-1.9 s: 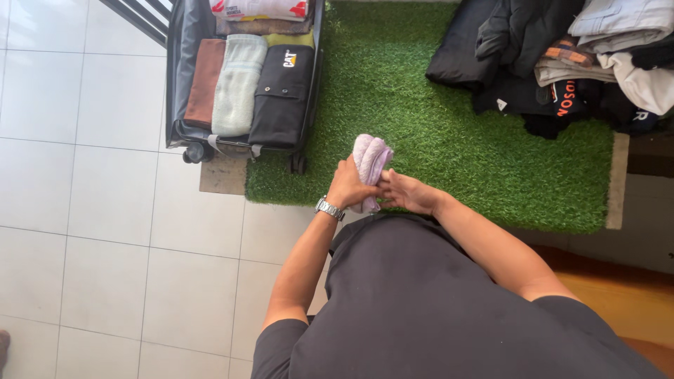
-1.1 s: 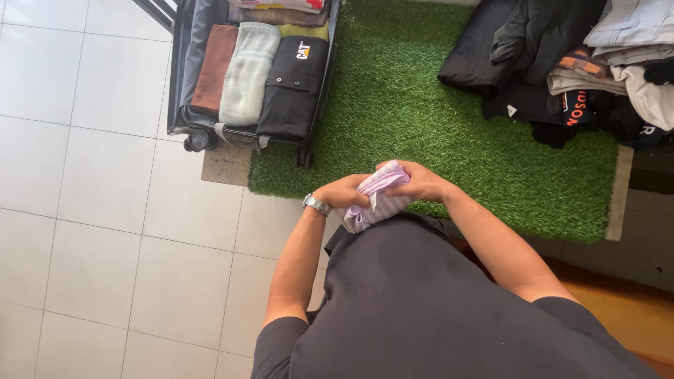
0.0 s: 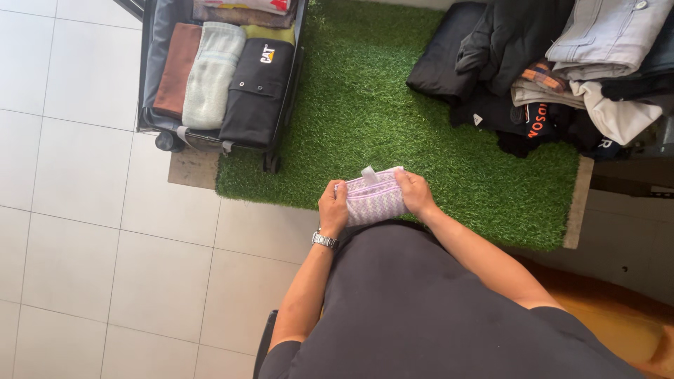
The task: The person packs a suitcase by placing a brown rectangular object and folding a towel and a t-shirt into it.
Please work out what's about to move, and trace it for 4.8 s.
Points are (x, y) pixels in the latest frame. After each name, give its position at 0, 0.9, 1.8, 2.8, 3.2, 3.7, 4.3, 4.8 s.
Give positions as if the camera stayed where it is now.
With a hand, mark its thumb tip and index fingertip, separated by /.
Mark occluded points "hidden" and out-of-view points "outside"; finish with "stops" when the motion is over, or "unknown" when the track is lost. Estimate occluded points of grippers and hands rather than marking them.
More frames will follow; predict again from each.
pink patterned towel: (374, 197) (296, 157) (263, 45) (264, 37) (269, 40) (263, 32) (269, 38) (268, 26)
left hand: (343, 184)/(346, 187) (267, 137)/(267, 133) (241, 20)/(243, 21) (251, 24)/(249, 18) (257, 23)/(253, 13) (264, 26)/outside (267, 28)/(267, 6) (248, 108)/(240, 83)
right hand: (398, 171)/(387, 178) (328, 139)/(325, 149) (290, 25)/(295, 33) (286, 19)/(291, 22) (290, 25)/(294, 18) (270, 26)/(270, 4) (273, 34)/(281, 10) (251, 122)/(262, 91)

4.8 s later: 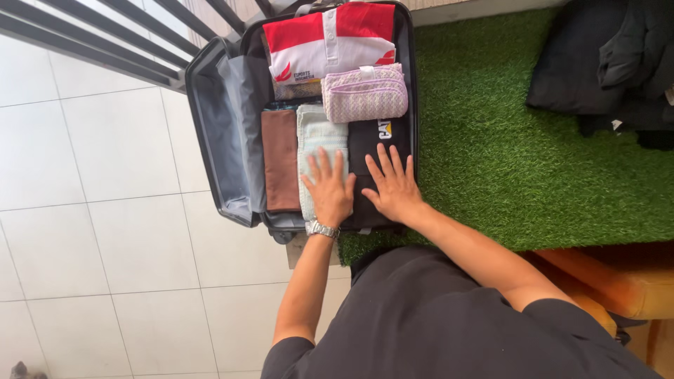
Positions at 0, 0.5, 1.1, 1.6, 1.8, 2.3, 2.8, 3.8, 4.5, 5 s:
black t-shirt with white print: (637, 47) (637, 47) (637, 47) (637, 47) (637, 47) (637, 47) (637, 47) outside (656, 203) (638, 205)
left hand: (353, 177)/(337, 151) (363, 185)/(345, 159) (364, 191)/(347, 164) (396, 201)/(382, 181) (475, 213)/(480, 195) (489, 228)/(484, 205) (494, 230)/(479, 207) (566, 198)/(551, 168) (638, 234)/(640, 217) (614, 237)/(626, 227)
right hand: (364, 193)/(368, 155) (371, 212)/(367, 178) (417, 230)/(407, 220) (538, 213)/(526, 207) (563, 218)/(552, 208) (604, 188)/(601, 178) (623, 88)/(626, 61) outside (665, 243)/(650, 212) (625, 254)/(631, 231)

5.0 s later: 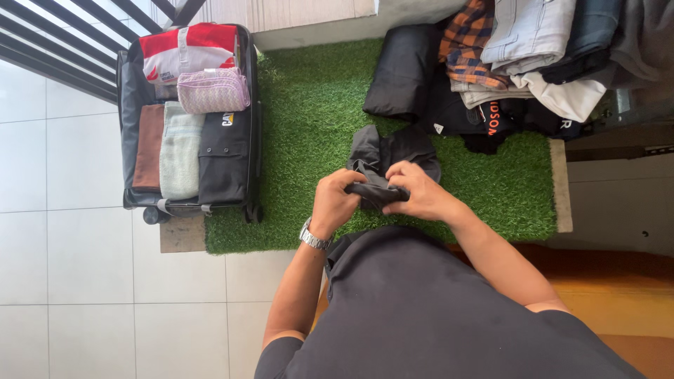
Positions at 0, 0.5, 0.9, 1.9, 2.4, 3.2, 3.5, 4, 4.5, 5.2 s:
black t-shirt with white print: (390, 168) (383, 169) (385, 167) (371, 196) (374, 180) (366, 191) (331, 192) (258, 179) (273, 187) (413, 144)
left hand: (360, 192)/(365, 181) (326, 176)/(325, 152) (392, 212)/(376, 176) (360, 251)/(363, 243) (306, 215)/(320, 200) (261, 184)/(266, 173) (236, 184)/(240, 163) (120, 99)/(84, 61) (192, 117)/(163, 72) (455, 33)/outside
right hand: (387, 213)/(390, 192) (385, 205)/(389, 201) (389, 181)/(378, 178) (400, 176)/(394, 170) (438, 150)/(432, 140) (442, 177)/(446, 157) (430, 224)/(427, 209) (384, 262)/(368, 250) (376, 275)/(349, 245) (483, 223)/(467, 207)

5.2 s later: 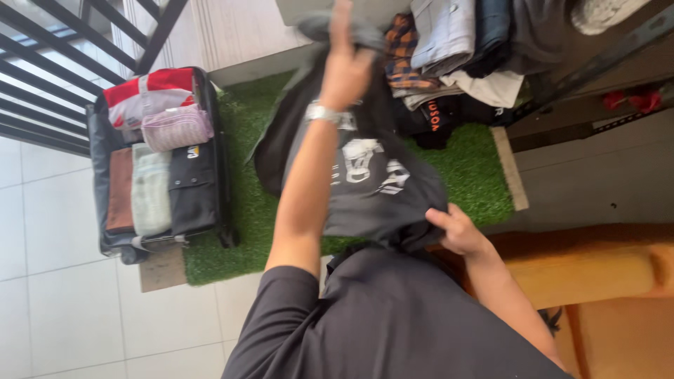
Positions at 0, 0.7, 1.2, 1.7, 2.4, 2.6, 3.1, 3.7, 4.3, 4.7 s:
black t-shirt with white print: (353, 153) (359, 149) (364, 142) (360, 154) (359, 147) (360, 148) (358, 151) (358, 152) (353, 144) (330, 110)
left hand: (366, 52)/(346, 8) (299, 212)/(275, 214) (282, 196)/(281, 189) (298, 236)/(298, 233) (263, 216)/(264, 211) (267, 217)/(267, 213) (258, 215)/(253, 212) (274, 233)/(273, 230) (262, 211)/(266, 207) (212, 117)/(216, 113)
right hand: (429, 215)/(417, 203) (439, 209)/(441, 210) (455, 195)/(446, 195) (436, 222)/(454, 224) (441, 216)/(447, 218) (440, 216)/(447, 220) (443, 213)/(446, 215) (442, 216)/(445, 217) (422, 171)/(413, 169) (413, 57)/(405, 57)

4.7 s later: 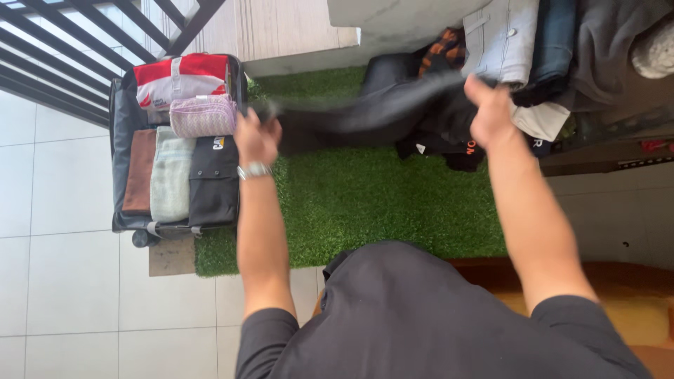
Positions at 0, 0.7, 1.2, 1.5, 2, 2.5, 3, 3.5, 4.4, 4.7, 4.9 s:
black t-shirt with white print: (374, 118) (396, 79) (399, 120) (401, 131) (396, 157) (392, 161) (392, 168) (393, 172) (392, 171) (392, 168) (391, 164)
left hand: (247, 108)/(252, 104) (211, 119)/(212, 109) (272, 198)/(274, 193) (274, 213)/(274, 207) (272, 241)/(272, 235) (281, 252)/(282, 247) (273, 256)/(274, 250) (276, 263)/(276, 257) (276, 251)/(268, 245) (277, 244)/(277, 236) (282, 243)/(273, 229)
right hand: (475, 76)/(464, 74) (512, 125)/(520, 102) (473, 195)/(467, 192) (478, 205)/(473, 205) (477, 231)/(474, 231) (474, 264)/(473, 258) (496, 264)/(490, 256) (500, 271)/(493, 263) (506, 231)/(510, 226) (501, 221)/(505, 217) (501, 215)/(505, 210)

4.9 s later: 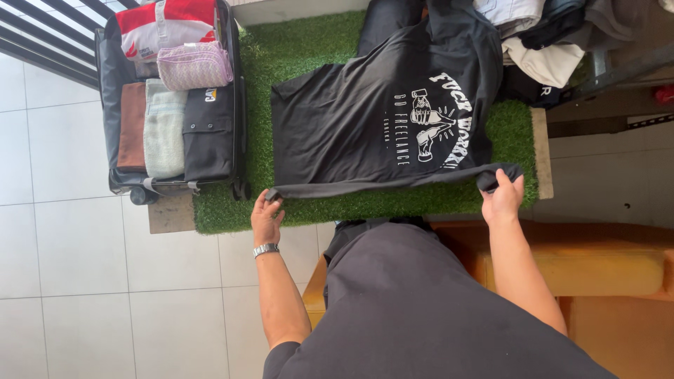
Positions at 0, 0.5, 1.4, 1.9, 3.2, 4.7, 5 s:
black t-shirt with white print: (388, 121) (384, 113) (381, 118) (383, 125) (376, 136) (370, 154) (369, 151)
left hand: (277, 205)/(267, 192) (269, 189)/(269, 186) (276, 167)/(269, 162) (285, 190)/(281, 193) (269, 198)/(265, 196) (281, 186)/(282, 185) (279, 185)/(279, 183)
right hand: (500, 173)/(505, 167) (495, 153)/(501, 149) (485, 123)/(479, 122) (477, 181)/(474, 183) (494, 172)/(494, 174) (408, 178)/(404, 175) (408, 171)/(406, 167)

